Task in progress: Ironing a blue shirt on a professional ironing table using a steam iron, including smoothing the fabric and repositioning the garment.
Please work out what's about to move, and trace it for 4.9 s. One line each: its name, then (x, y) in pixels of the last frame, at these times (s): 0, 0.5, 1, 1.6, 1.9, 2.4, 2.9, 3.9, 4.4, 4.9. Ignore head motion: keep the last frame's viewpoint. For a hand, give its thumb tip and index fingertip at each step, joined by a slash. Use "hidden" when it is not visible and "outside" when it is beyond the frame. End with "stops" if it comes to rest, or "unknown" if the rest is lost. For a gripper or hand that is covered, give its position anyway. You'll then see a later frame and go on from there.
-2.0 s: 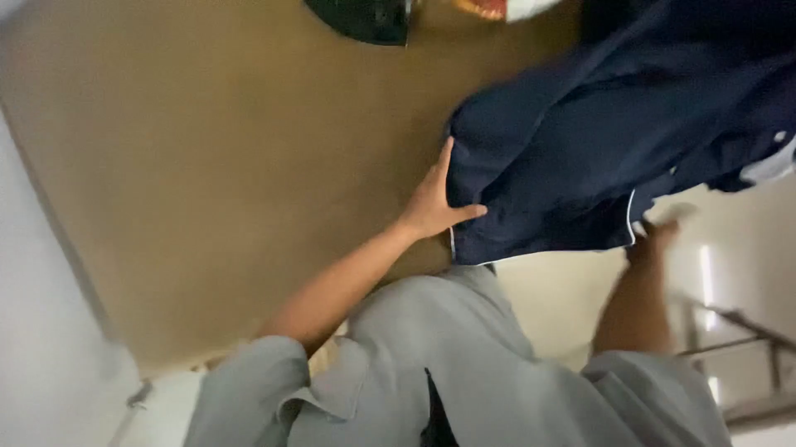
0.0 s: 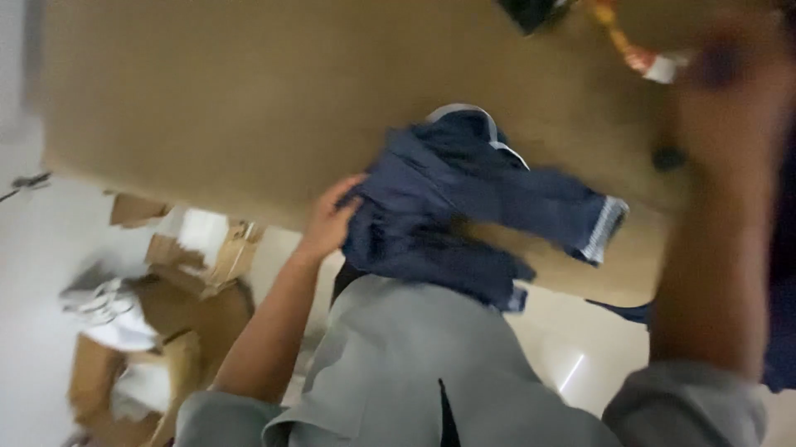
navy shirt with white piping: (429, 211) (175, 165) (238, 151) (278, 162) (294, 153) (333, 173) (324, 228) (291, 274) (207, 279) (236, 161)
left hand: (361, 205)/(368, 187) (171, 215)/(172, 161) (174, 110)/(140, 101) (196, 64)/(183, 49) (187, 75)/(190, 60) (304, 177)/(272, 132) (253, 271)/(199, 215) (189, 339)/(185, 314) outside (185, 34)/(176, 9)
right hand: (728, 26)/(729, 8) outside (319, 71)/(321, 56) (570, 189)/(572, 170) (572, 183)/(576, 188) (598, 216)/(630, 220) (573, 221)/(595, 212) (531, 198)/(563, 191) (508, 203)/(527, 202) (581, 169)/(575, 181)

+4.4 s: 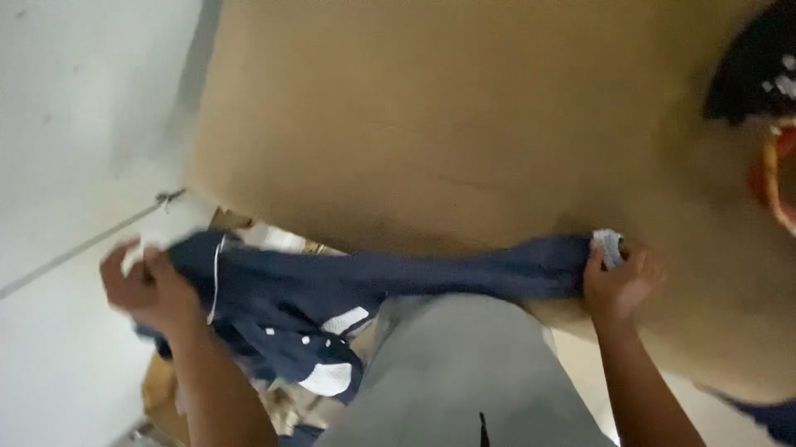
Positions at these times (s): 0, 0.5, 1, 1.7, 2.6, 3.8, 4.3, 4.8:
black steam iron with hose: (756, 72) (756, 72) (756, 72) (756, 72) (756, 72) (756, 72) (756, 79) (755, 89)
navy shirt with white piping: (305, 298) (335, 186) (335, 145) (347, 154) (365, 171) (374, 165) (346, 150) (342, 162)
left hand: (141, 247)/(133, 245) (302, 67)/(296, 43) (319, 52)/(316, 36) (401, 207)/(434, 188) (573, 233)/(607, 214) (437, 207)/(436, 200) (405, 214)/(415, 199) (407, 217)/(420, 198)
right hand: (601, 244)/(625, 246) (695, 216)/(685, 227) (670, 241)/(664, 253) (688, 228)/(693, 235) (594, 235)/(607, 231) (608, 229)/(620, 229) (676, 160)/(677, 162) (754, 78)/outside

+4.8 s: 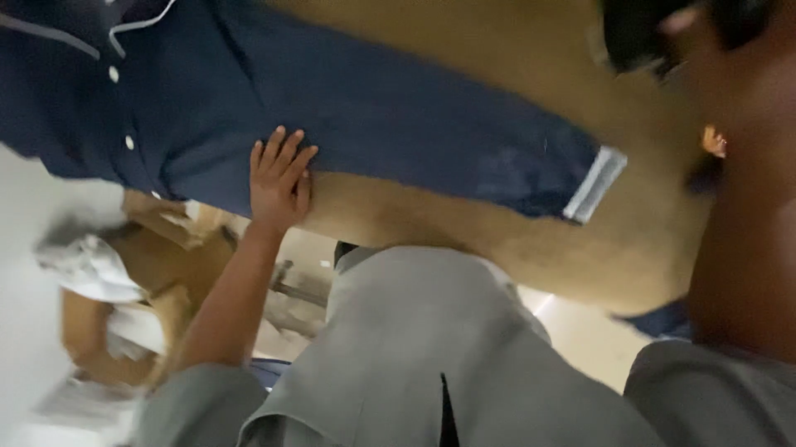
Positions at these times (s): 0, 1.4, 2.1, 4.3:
black steam iron with hose: (665, 31) (540, 151) (245, 7) outside
navy shirt with white piping: (205, 106) (210, 111) (163, 112) (182, 112)
left hand: (303, 173)/(316, 150) outside (139, 17)/outside (298, 202)/(258, 146)
right hand: (668, 15)/outside (542, 106)/(567, 130) outside outside

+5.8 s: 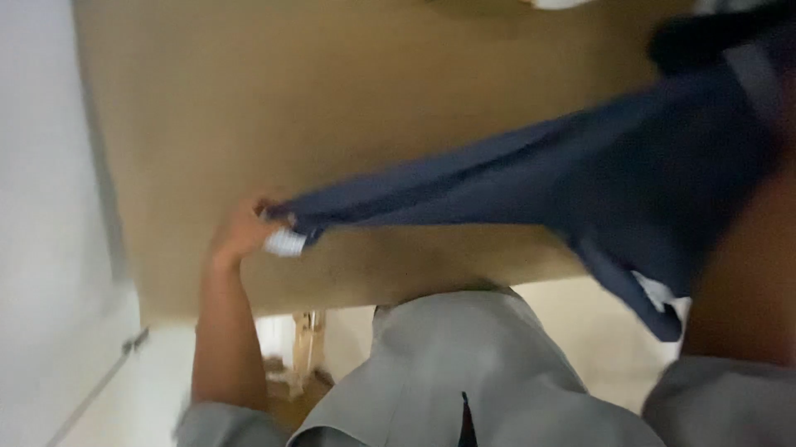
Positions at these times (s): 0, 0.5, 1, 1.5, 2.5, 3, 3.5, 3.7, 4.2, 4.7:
black steam iron with hose: hidden hidden hidden hidden hidden hidden (459, 59) (475, 200) (437, 122) (329, 175)
navy shirt with white piping: (653, 174) (577, 176) (583, 161) (593, 174) (615, 185) (511, 140) (511, 148) (545, 141) (545, 165) (489, 194)
left hand: (295, 230)/(286, 215) (277, 222)/(276, 226) (294, 204)/(256, 180) (304, 216)/(266, 178) (293, 203)/(264, 171) (297, 211)/(261, 186) (299, 213)/(270, 187) (300, 215)/(264, 183) (289, 222)/(261, 201) (282, 233)/(256, 193)
right hand: (735, 6)/outside (654, 57)/(648, 56) (609, 81)/(659, 60) (492, 174)/(510, 133) (474, 156)/(494, 115) unknown

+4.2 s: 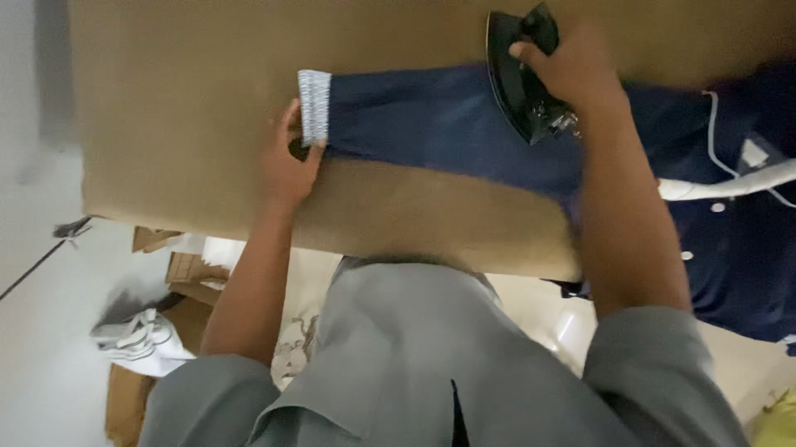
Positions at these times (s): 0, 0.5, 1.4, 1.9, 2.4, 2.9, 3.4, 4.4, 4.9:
black steam iron with hose: (527, 75) (389, 95) (309, 160) (474, 156) (465, 149) (298, 128) (261, 100) (468, 53) (492, 129)
navy shirt with white piping: (678, 168) (607, 181) (518, 141) (579, 156) (588, 156) (557, 172) (557, 172) (644, 161) (749, 216)
left hand: (320, 138)/(294, 102) (307, 150)/(290, 90) (215, 127)/(210, 121) (313, 155)/(309, 156) (303, 159)/(304, 170) (246, 182)/(241, 176) (229, 202)/(237, 196) (297, 114)/(299, 90) (350, 150)/(347, 139)
right hand: (509, 49)/(550, 53) (385, 105)/(423, 90) (294, 204)/(313, 188) (471, 154)/(502, 154) (464, 154)/(498, 144) (268, 127)/(301, 106) (255, 110)/(274, 77) (421, 42)/(449, 52) (446, 147)/(463, 128)

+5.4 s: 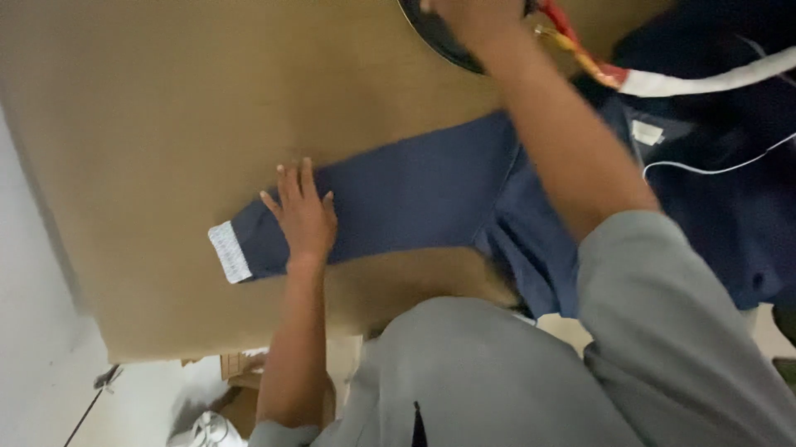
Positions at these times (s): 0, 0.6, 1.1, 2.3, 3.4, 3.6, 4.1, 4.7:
black steam iron with hose: (458, 27) hidden hidden outside stops
navy shirt with white piping: (541, 217) (400, 301) (417, 290) (437, 290) (435, 293) (437, 289) (432, 286) (419, 287)
left hand: (323, 198)/(311, 167) (97, 254)/(90, 264) (275, 278)/(247, 257) (314, 222)/(290, 195) (343, 194)/(330, 186) (351, 213)/(341, 192) (348, 211)/(345, 195) (383, 198)/(374, 196)
right hand: (426, 33)/outside (561, 273)/(596, 262) (637, 208)/(647, 219) (526, 163)/(547, 137) (486, 182)/(514, 178) (507, 192)/(521, 166) (505, 164)/(507, 153) (375, 224)/(385, 215)

